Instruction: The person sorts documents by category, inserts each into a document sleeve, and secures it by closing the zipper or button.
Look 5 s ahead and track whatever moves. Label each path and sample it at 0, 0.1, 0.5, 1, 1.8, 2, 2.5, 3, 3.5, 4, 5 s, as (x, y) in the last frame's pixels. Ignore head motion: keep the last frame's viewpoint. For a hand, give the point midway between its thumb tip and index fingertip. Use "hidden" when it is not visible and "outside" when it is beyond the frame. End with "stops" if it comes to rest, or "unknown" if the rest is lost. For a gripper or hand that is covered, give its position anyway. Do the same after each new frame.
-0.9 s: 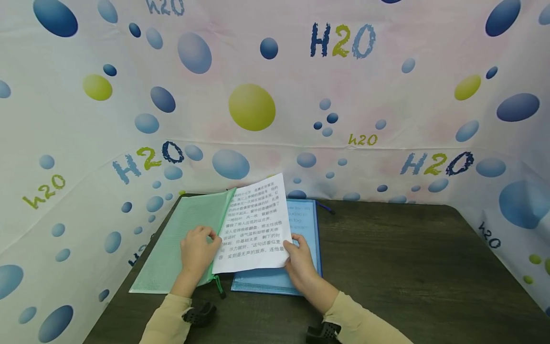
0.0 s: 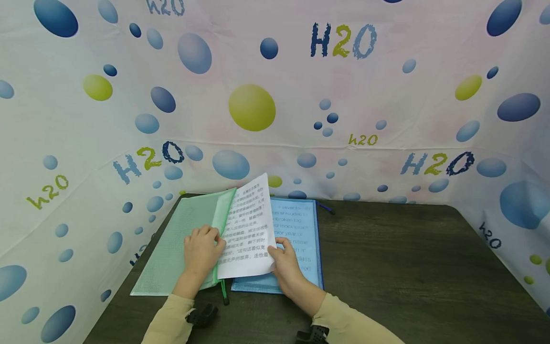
white printed sheet with Chinese text: (242, 228) (239, 228) (233, 231) (226, 231) (217, 225) (216, 224) (212, 223) (207, 223) (201, 224) (196, 227) (192, 225)
right hand: (269, 244) (267, 245) (259, 247) (249, 247) (240, 244) (242, 242) (239, 247) (231, 244) (225, 246) stops

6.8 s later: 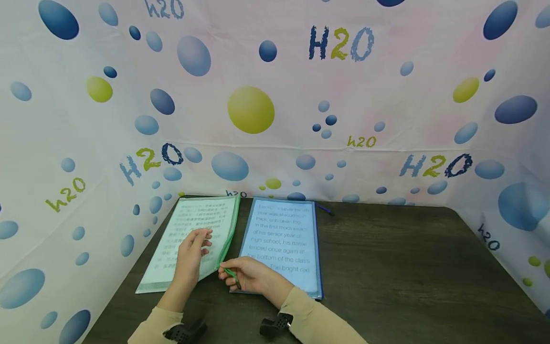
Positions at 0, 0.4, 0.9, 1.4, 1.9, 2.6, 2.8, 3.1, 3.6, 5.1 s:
left hand: (208, 231) (196, 253) (213, 278) (210, 271) (210, 270) (208, 273) (206, 273) (204, 276) (204, 279) (206, 284)
right hand: (219, 270) (219, 268) (218, 267) (221, 267) (222, 269) (220, 261) (219, 258) (220, 253) (223, 243) (233, 217)

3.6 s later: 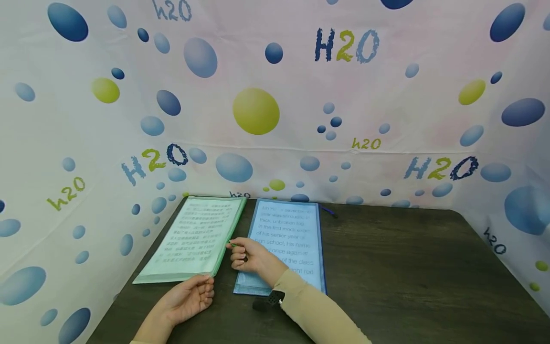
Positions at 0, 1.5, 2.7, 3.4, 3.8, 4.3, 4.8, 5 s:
white printed sheet with Chinese text: (198, 237) (200, 236) (201, 235) (206, 234) (209, 236) (210, 235) (207, 239) (205, 240)
green zippered document sleeve: (198, 238) (200, 237) (201, 236) (206, 235) (209, 237) (210, 236) (207, 240) (205, 241)
left hand: (208, 279) (210, 284) (212, 287) (214, 290) unknown
right hand: (227, 243) (237, 218) (243, 197) (250, 188) (255, 185) (257, 183) (257, 190) (258, 193)

